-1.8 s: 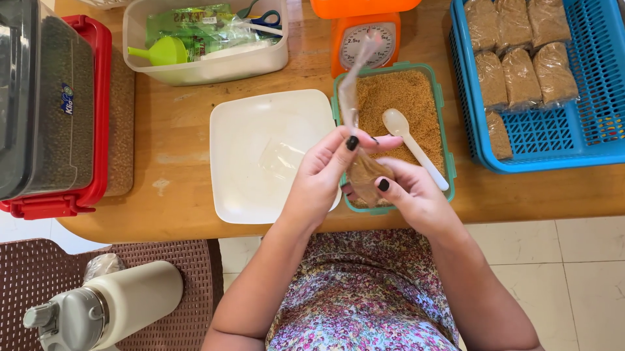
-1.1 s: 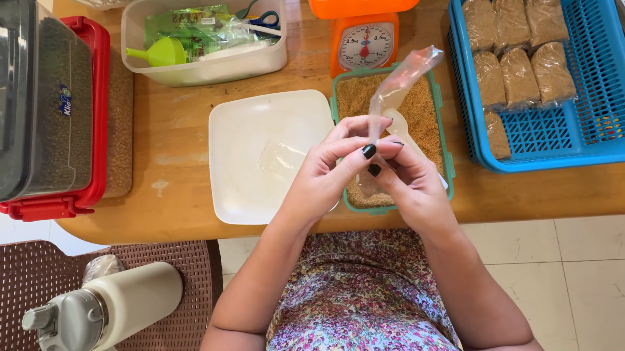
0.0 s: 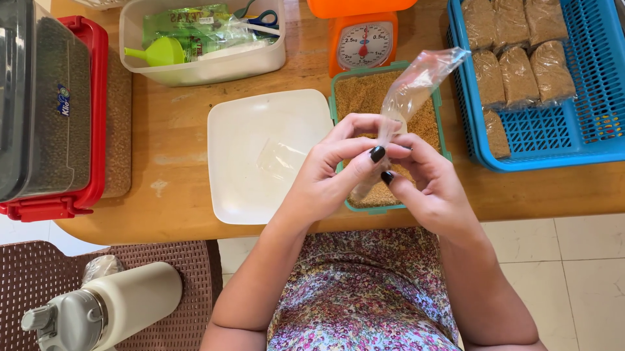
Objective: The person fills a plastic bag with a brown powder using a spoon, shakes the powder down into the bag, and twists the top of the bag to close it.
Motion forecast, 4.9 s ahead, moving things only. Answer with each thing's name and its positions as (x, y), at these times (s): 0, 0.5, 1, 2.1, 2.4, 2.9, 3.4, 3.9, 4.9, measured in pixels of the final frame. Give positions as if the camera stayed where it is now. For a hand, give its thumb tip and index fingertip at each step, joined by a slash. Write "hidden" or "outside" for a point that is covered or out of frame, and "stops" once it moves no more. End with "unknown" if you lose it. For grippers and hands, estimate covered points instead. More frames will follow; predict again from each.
clear plastic bag of brown powder: (376, 168) (375, 166) (375, 165) (374, 157) (378, 157) (383, 157) (376, 162) (367, 162) (358, 172)
left hand: (379, 154)/(401, 151) (379, 154)/(401, 151) (379, 153)/(400, 151) (366, 134)/(384, 115) (374, 139)/(385, 125) (376, 142)/(387, 135) (381, 142)/(410, 117) (353, 123)/(394, 119) (352, 122)/(367, 144)
right hand: (383, 172)/(382, 158) (376, 170)/(381, 169) (375, 167)/(375, 157) (377, 167)/(377, 154) (381, 165)/(384, 155) (396, 145)/(392, 153) (393, 147)/(388, 146) (359, 195)/(354, 206) (352, 188)/(359, 216)

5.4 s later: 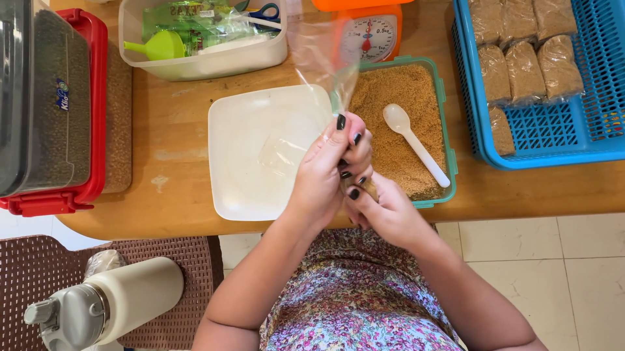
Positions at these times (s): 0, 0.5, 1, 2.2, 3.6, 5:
left hand: (344, 116)/(358, 141) (337, 106)/(348, 126) (328, 98)/(341, 120) (358, 114)/(364, 136) (351, 111)/(358, 132) (347, 111)/(354, 132)
right hand: (349, 192)/(349, 205) (360, 188)/(353, 195) (359, 198)/(356, 198) (356, 202)/(356, 197) (390, 194)/(381, 195) (389, 210)/(375, 187)

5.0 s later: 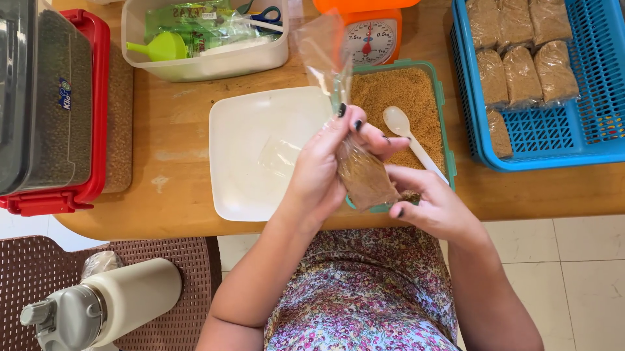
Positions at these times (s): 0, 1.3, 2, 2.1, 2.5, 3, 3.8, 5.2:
clear plastic bag of brown powder: (362, 171) (361, 170) (361, 172) (356, 179) (376, 180) (380, 183) (356, 165) (355, 165)
left hand: (348, 111)/(354, 132) (361, 132)/(374, 154) (359, 131)/(371, 155) (349, 132)/(360, 156) (384, 184)/(379, 208) (393, 183)/(385, 209) (340, 112)/(357, 132) (354, 124)/(370, 146)
right hand: (389, 209)/(375, 187) (364, 191)/(363, 173) (355, 196)/(359, 169) (348, 207)/(348, 168) (382, 160)/(344, 174) (452, 122)/(417, 139) (357, 173)/(352, 193) (359, 183)/(356, 176)

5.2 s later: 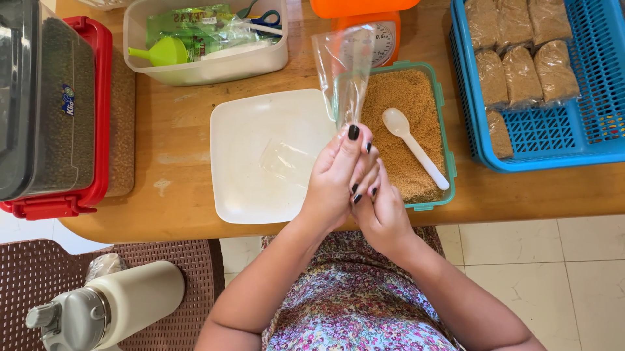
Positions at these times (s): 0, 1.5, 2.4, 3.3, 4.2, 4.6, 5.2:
clear plastic bag of brown powder: (357, 168) (435, 179) (395, 142) (386, 158) (376, 182) (369, 185) (376, 164)
left hand: (356, 127)/(372, 149) (408, 150)/(423, 146) (363, 163)/(381, 138) (377, 161)/(374, 157) (372, 99)/(364, 55) (356, 89)/(343, 43) (375, 184)/(376, 161)
right hand: (361, 186)/(358, 179) (377, 145)/(371, 133) (390, 137)/(389, 138) (393, 136)/(418, 115) (374, 139)/(361, 148) (364, 150)/(355, 156) (395, 127)/(392, 120)

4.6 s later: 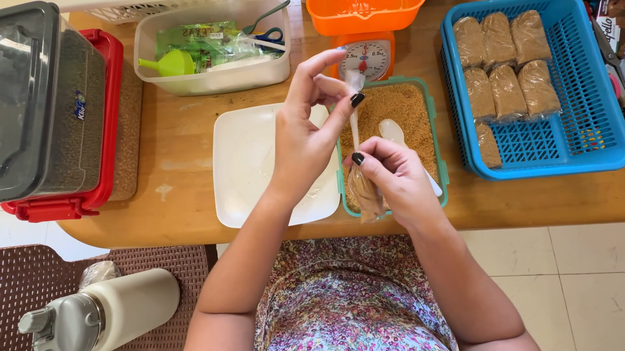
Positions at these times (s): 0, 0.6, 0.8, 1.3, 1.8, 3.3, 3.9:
clear plastic bag of brown powder: (364, 187) (371, 169) (370, 174) (360, 188) (364, 170) (362, 175) (360, 164)
left hand: (352, 97)/(340, 56) (371, 188)/(371, 166) (375, 194)/(377, 175) (372, 159)/(386, 154) (366, 167)/(371, 143) (360, 167)/(360, 156) (357, 166)/(356, 161)
right hand: (360, 155)/(351, 161) (388, 134)/(385, 128) (391, 135)/(387, 132) (385, 138)/(381, 138) (384, 136)/(370, 122) (365, 179)/(366, 158) (366, 163)/(364, 156)

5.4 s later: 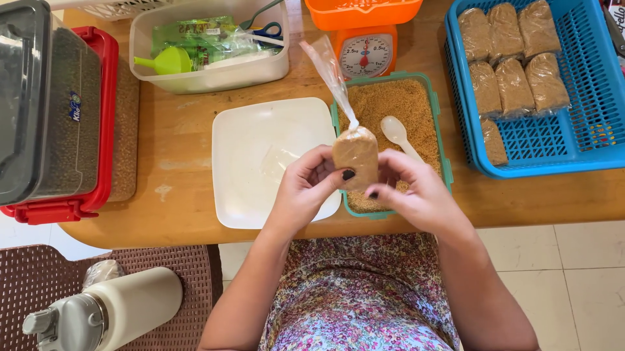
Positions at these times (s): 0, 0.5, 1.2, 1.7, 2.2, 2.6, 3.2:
clear plastic bag of brown powder: (355, 159) (353, 182) (357, 195) (355, 205) (354, 178) (357, 169) (351, 168)
left hand: (353, 171)/(353, 157) (351, 171)/(361, 160) (363, 178)/(376, 161) (371, 174)/(381, 170) (354, 161)/(352, 140) (352, 162)/(351, 153) (337, 146)/(346, 140)
right hand: (364, 188)/(361, 178) (372, 184)/(365, 168) (391, 159)/(380, 158) (393, 141)/(384, 143) (360, 165)/(361, 162) (361, 164)/(359, 155) (350, 186)/(350, 184)

